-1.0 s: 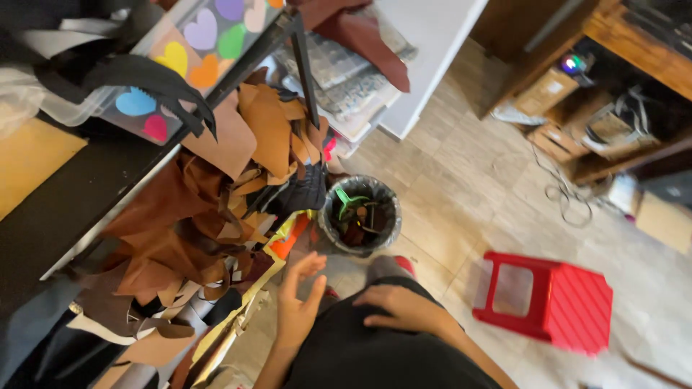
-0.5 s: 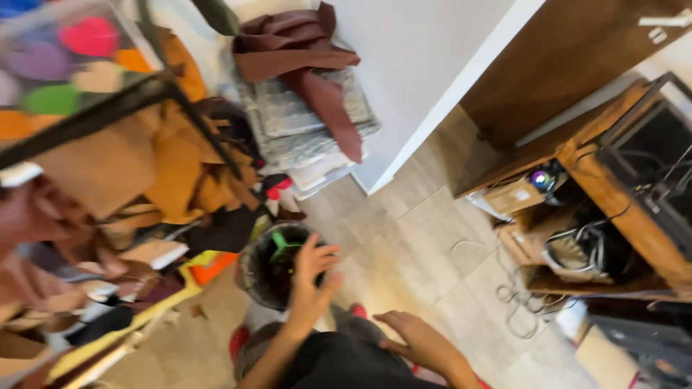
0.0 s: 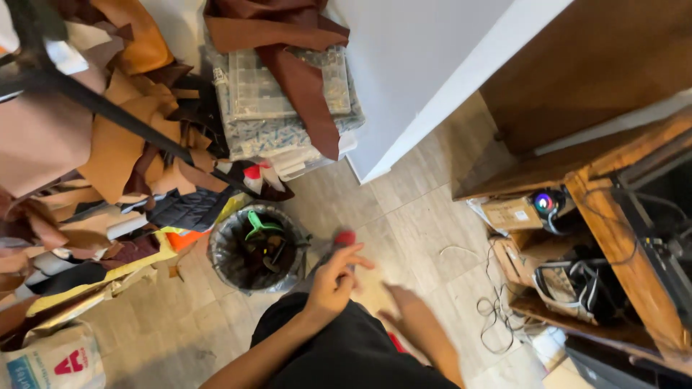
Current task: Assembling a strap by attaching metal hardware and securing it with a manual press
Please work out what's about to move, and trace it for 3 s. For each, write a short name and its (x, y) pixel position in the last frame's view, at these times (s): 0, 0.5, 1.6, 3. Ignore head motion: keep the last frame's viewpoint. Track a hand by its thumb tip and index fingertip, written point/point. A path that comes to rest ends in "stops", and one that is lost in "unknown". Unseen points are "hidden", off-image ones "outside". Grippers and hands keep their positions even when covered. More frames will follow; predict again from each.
left hand: (349, 277)/(361, 245) (349, 153)/(361, 133) (503, 359)/(488, 366) outside
right hand: (380, 313)/(385, 283) (414, 208)/(409, 181) (445, 292)/(418, 305) outside

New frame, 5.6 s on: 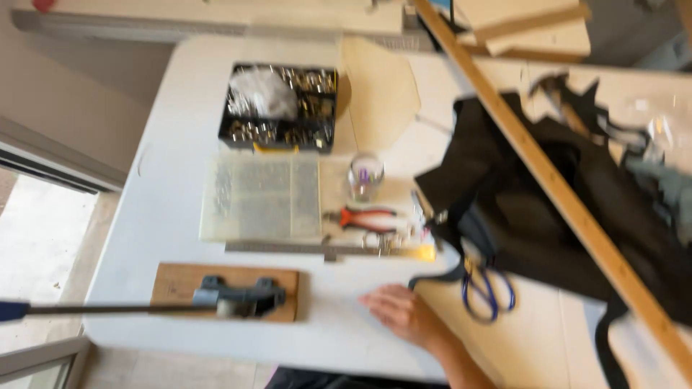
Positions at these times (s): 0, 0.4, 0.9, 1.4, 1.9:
translucent plastic compartment box: (262, 198) (262, 198) (262, 198) (253, 191) (244, 188)
right hand: (374, 310)/(362, 299) (347, 370)/(339, 357) (305, 284)/(299, 273) (267, 238)/(258, 195) (239, 227)/(242, 201)

